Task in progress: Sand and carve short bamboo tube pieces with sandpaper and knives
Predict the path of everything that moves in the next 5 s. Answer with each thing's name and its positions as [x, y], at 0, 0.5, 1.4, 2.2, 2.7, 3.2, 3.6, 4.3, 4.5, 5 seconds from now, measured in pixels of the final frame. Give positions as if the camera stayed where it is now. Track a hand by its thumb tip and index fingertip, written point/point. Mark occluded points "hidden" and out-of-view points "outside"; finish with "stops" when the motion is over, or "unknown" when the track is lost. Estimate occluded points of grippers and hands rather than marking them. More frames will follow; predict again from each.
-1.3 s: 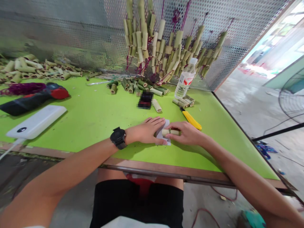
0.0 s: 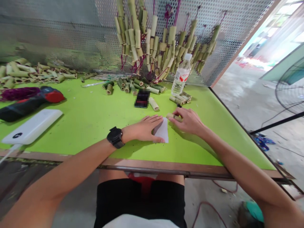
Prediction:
short pale bamboo tube: [174, 118] [174, 119] [175, 119] [169, 115] [169, 116] [169, 119] [170, 122] [173, 129] [174, 125] [174, 123]
right hand: [168, 118]/[173, 118] [173, 114]/[170, 119] [171, 116]/[170, 123] [173, 113]/[173, 114] [173, 116]/[171, 114] [174, 120]/[171, 116] [171, 123]/[170, 120] [166, 135]/[170, 132] [169, 126]/[175, 126] [167, 126]/[171, 123]

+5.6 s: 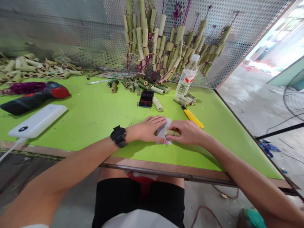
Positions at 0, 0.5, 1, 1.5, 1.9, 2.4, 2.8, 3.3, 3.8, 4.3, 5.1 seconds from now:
short pale bamboo tube: [173, 133] [174, 131] [173, 128] [175, 121] [173, 123] [174, 130] [173, 131] [173, 134] [171, 134] [171, 131] [172, 136]
left hand: [169, 144]/[167, 120] [169, 143]/[167, 120] [169, 143]/[167, 120] [169, 143]/[167, 120] [168, 144]/[167, 121] [169, 144]/[168, 120] [170, 144]/[168, 120] [170, 144]/[168, 120] [169, 141]/[169, 122] [170, 137]/[169, 121] [168, 141]/[167, 122]
right hand: [166, 136]/[170, 133] [167, 134]/[172, 131] [171, 130]/[165, 126] [172, 123]/[173, 121] [169, 127]/[167, 121] [170, 133]/[165, 128] [169, 133]/[165, 128] [167, 134]/[162, 133] [167, 137]/[160, 133] [167, 136]/[163, 130] [165, 140]/[162, 136]

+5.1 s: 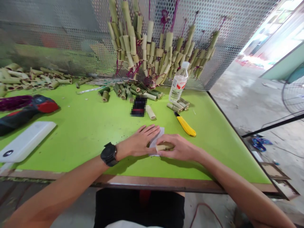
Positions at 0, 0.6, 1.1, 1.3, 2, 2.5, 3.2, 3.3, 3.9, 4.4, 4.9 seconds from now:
short pale bamboo tube: [164, 148] [167, 137] [168, 142] [167, 141] [169, 132] [168, 134] [168, 131] [169, 133] [162, 145] [165, 143] [168, 135]
right hand: [157, 152]/[155, 147] [162, 140]/[160, 136] [162, 147]/[159, 143] [161, 146]/[160, 141] [164, 136]/[163, 133] [162, 138]/[161, 134] [163, 136]/[162, 132] [162, 137]/[162, 134] [158, 148]/[157, 144] [160, 147]/[160, 143] [163, 140]/[163, 138]

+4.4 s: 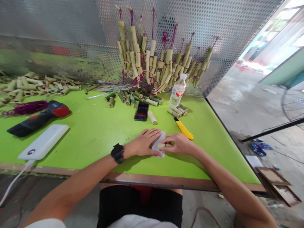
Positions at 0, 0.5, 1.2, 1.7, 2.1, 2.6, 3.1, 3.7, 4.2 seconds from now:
short pale bamboo tube: [165, 146] [168, 138] [169, 141] [168, 137] [164, 144] [164, 142] [165, 137] [167, 134] [164, 145]
right hand: [161, 149]/[161, 145] [163, 143]/[164, 140] [163, 145]/[163, 142] [163, 142]/[163, 139] [160, 146]/[160, 144] [159, 145]/[158, 142] [160, 141]/[160, 139] [161, 139]/[161, 136] [161, 146]/[160, 143]

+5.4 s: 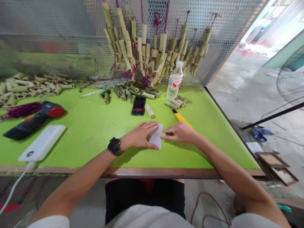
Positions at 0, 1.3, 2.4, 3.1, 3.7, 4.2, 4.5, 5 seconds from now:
short pale bamboo tube: [166, 135] [168, 123] [160, 127] [157, 127] [155, 123] [157, 127] [175, 112] [179, 108]
small gray-white sandpaper sheet: [155, 137] [156, 136] [156, 137] [155, 139] [155, 139] [155, 139] [158, 128] [163, 106]
yellow utility knife: [182, 119] [182, 119] [182, 119] [182, 119] [174, 115] [167, 123] [190, 107] [203, 107]
left hand: [159, 150]/[160, 125] [159, 148]/[160, 124] [161, 142]/[161, 124] [160, 131]/[158, 126] [158, 127]/[154, 121] [161, 132]/[159, 126] [162, 144]/[163, 135] [161, 114]/[165, 113]
right hand: [162, 138]/[163, 137] [164, 122]/[164, 127] [162, 126]/[162, 126] [163, 124]/[163, 123] [170, 115]/[171, 116] [161, 126]/[165, 129] [179, 107]/[178, 115] [184, 104]/[183, 112]

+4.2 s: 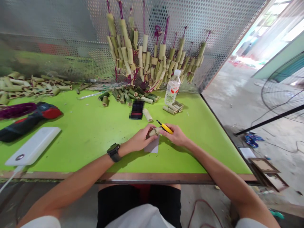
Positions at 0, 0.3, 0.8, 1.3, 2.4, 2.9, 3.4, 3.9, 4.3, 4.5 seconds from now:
short pale bamboo tube: [155, 132] [172, 117] [177, 113] [168, 121] [150, 125] stops
small gray-white sandpaper sheet: [152, 144] [156, 132] [161, 111] [161, 108] stops
yellow utility knife: [166, 128] [184, 113] [192, 112] [183, 118] [165, 130] stops
left hand: [159, 137]/[157, 130] [159, 149]/[161, 140] [158, 119]/[163, 118] [166, 130]/[163, 125] [151, 122]/[150, 128] [158, 133]/[152, 124] [161, 132]/[154, 121] stops
right hand: [159, 131]/[162, 133] [176, 112]/[176, 120] [181, 109]/[180, 117] [171, 118]/[170, 120] [160, 132]/[159, 133] [160, 133]/[160, 134] [158, 135]/[158, 135] [158, 136]/[158, 136] [159, 134]/[158, 133] [159, 134]/[159, 135]

